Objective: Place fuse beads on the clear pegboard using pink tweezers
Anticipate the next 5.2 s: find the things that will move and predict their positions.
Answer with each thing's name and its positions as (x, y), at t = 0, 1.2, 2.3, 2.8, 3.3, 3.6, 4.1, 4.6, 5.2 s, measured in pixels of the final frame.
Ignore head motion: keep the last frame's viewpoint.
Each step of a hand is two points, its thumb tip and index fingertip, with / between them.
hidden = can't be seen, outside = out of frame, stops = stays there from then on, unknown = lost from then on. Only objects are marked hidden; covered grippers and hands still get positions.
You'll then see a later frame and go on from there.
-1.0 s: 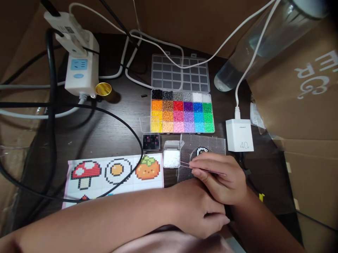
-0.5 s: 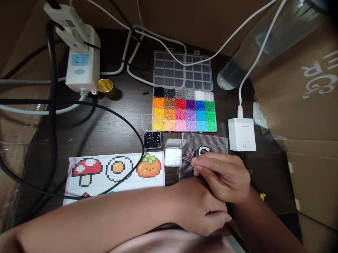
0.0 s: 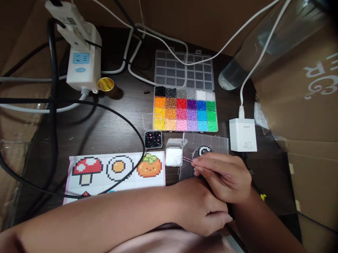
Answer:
pink tweezers: (205, 167) (206, 166) (237, 161) stops
left hand: (230, 218)/(216, 222) (229, 218)/(214, 221) (231, 210)/(221, 219) stops
right hand: (202, 167)/(193, 164) (203, 168)/(193, 162) (231, 162)/(232, 155) (228, 161)/(229, 153) (231, 160)/(232, 152) (229, 160)/(230, 153) stops

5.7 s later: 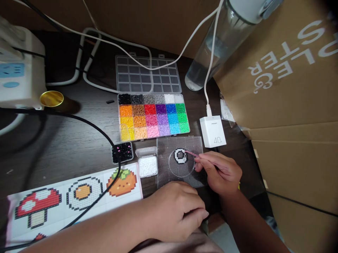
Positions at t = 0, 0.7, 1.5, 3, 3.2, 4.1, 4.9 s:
pink tweezers: (206, 160) (206, 160) (206, 160) (231, 151) (216, 149) (207, 153) (208, 153)
right hand: (201, 161)/(198, 156) (201, 161)/(197, 156) (201, 161)/(198, 155) (233, 150)/(223, 144) (213, 151)/(209, 143) (199, 152)/(194, 149) (201, 153)/(195, 152)

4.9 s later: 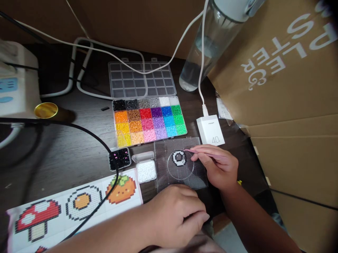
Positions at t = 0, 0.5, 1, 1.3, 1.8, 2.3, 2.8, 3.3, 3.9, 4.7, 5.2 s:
pink tweezers: (205, 155) (205, 156) (205, 156) (205, 156) (205, 156) (205, 156) (206, 156) (205, 156) (213, 155) (215, 172) (209, 157)
left hand: (207, 214)/(202, 227) (207, 215)/(202, 227) (207, 214)/(202, 227) (207, 215)/(202, 227) (207, 215)/(200, 227) (207, 215)/(200, 227) (207, 214)/(200, 227) (207, 215)/(201, 227) (205, 208)/(203, 220) (193, 181)/(194, 193) (201, 183)/(198, 197)
right hand: (199, 154)/(193, 154) (198, 156)/(191, 154) (198, 156)/(191, 156) (198, 155)/(191, 154) (198, 155)/(191, 155) (198, 157)/(191, 155) (198, 156)/(191, 155) (198, 156)/(192, 154) (211, 156)/(208, 154) (222, 168)/(221, 167) (200, 158)/(195, 155)

